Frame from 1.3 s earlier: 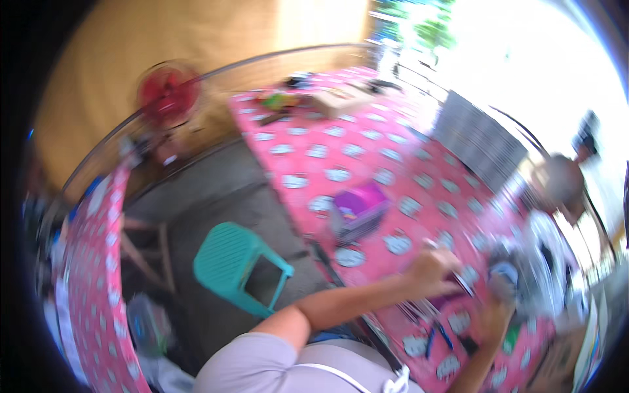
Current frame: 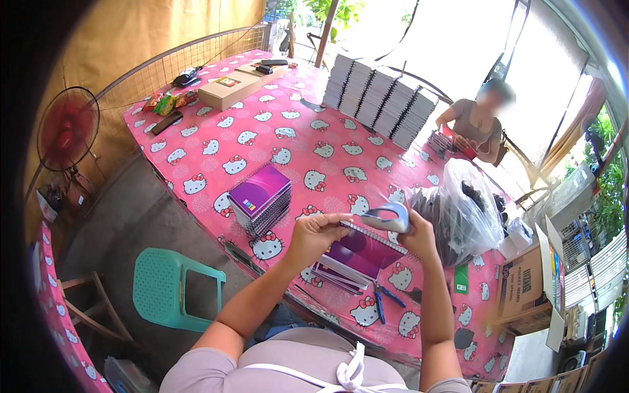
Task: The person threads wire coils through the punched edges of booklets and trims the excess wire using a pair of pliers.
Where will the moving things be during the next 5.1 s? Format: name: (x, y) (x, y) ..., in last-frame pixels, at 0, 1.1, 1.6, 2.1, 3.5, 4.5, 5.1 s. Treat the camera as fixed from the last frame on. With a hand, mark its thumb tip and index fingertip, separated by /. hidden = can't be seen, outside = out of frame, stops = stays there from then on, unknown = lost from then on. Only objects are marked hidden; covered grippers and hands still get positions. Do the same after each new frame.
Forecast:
purple booklet: (368, 246) (358, 241) (357, 246) (382, 242) (270, 176) (266, 190) (266, 190)
purple booklet: (351, 260) (351, 260) (351, 260) (351, 260) (351, 260) (351, 260) (377, 255)
blue slide sandal: (386, 217) (398, 269) stops
blue-handled pliers: (383, 298) (383, 298) (383, 298) (383, 298) (375, 309) (387, 315) (387, 315)
black wire coil: (374, 236) (360, 234) (357, 236) (387, 235) (279, 168) hidden hidden
left hand: (345, 232)/(348, 214) (358, 241)/(359, 223) (356, 242)/(355, 224) (374, 245)/(372, 234) (270, 138)/(271, 136) (359, 233)/(365, 217) (367, 249)/(375, 239)
right hand: (398, 234)/(404, 223) (365, 239)/(369, 228) (366, 239)/(364, 231) (393, 287)/(413, 267) (374, 315)/(387, 306) (423, 287)/(427, 283) (384, 305)/(398, 268)

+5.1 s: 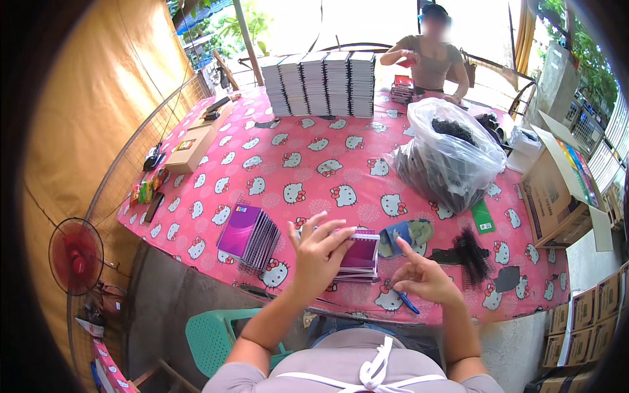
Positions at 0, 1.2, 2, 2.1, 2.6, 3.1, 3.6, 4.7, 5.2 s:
blue slide sandal: (406, 238) (406, 238) (406, 238) (406, 238) (402, 227) (378, 212) (387, 206) (388, 227) (388, 227)
blue-handled pliers: (405, 298) (405, 298) (405, 298) (405, 298) (405, 298) (405, 298) (405, 298) (402, 282) (372, 287)
black wire coil: hidden (377, 249) (384, 251) (383, 250) (373, 248) (371, 245) (353, 236) (368, 244) (372, 245)
left hand: (350, 241)/(352, 228) (358, 253)/(355, 241) (360, 255)/(356, 242) (362, 253)/(357, 240) (367, 251)/(355, 240) (351, 246)/(337, 230) (328, 242)/(316, 227) (364, 266)/(356, 260) (352, 266)/(351, 260)
right hand: (395, 286)/(395, 244) (373, 251)/(381, 242) (425, 217)/(426, 207) (421, 234)/(420, 219) (409, 226)/(406, 214) (387, 225)/(386, 207) (370, 225)/(369, 208) (396, 298)/(401, 275) (379, 288)/(372, 286)

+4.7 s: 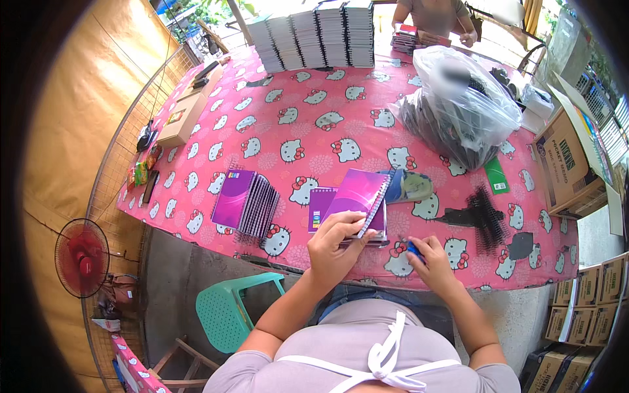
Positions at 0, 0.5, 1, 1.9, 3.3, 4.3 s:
purple booklet: (356, 201) (358, 203) (228, 200) stops
purple booklet: (322, 208) (322, 208) (322, 208) (357, 209) (347, 217) (345, 221)
blue slide sandal: (406, 186) (406, 186) (406, 186) (406, 186) (406, 186) (460, 156)
blue-handled pliers: (413, 249) (379, 261) (397, 250) (404, 252) stops
black wire coil: hidden hidden hidden hidden (384, 205) (426, 210)
left hand: (371, 232)/(361, 225) (357, 232)/(356, 226) (208, 209)/(208, 213) (362, 191)/(360, 183) (366, 212)/(362, 201) (370, 212)/(357, 197)
right hand: (406, 264)/(411, 237) (388, 257)/(380, 254) (405, 250)/(416, 228) (453, 205)/(453, 192) (379, 209)/(388, 200) (417, 175)/(419, 160)

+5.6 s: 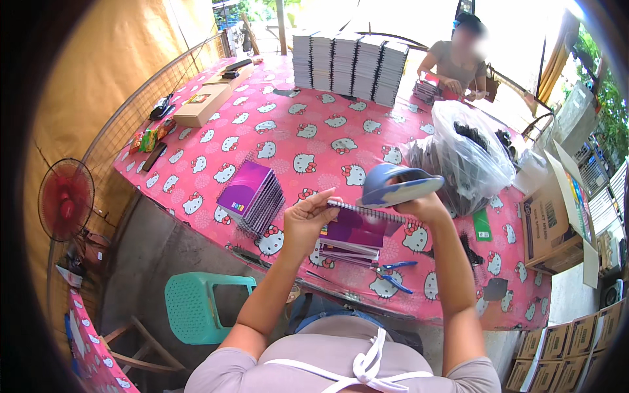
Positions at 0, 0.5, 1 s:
blue slide sandal: (401, 187) (404, 214) (409, 218)
black wire coil: (369, 211) (375, 211) (372, 225)
left hand: (335, 209)/(332, 189) (347, 211)/(342, 198) (362, 248)/(356, 242)
right hand: (391, 205)/(389, 184) (406, 233)/(417, 215) (385, 280)/(395, 263)

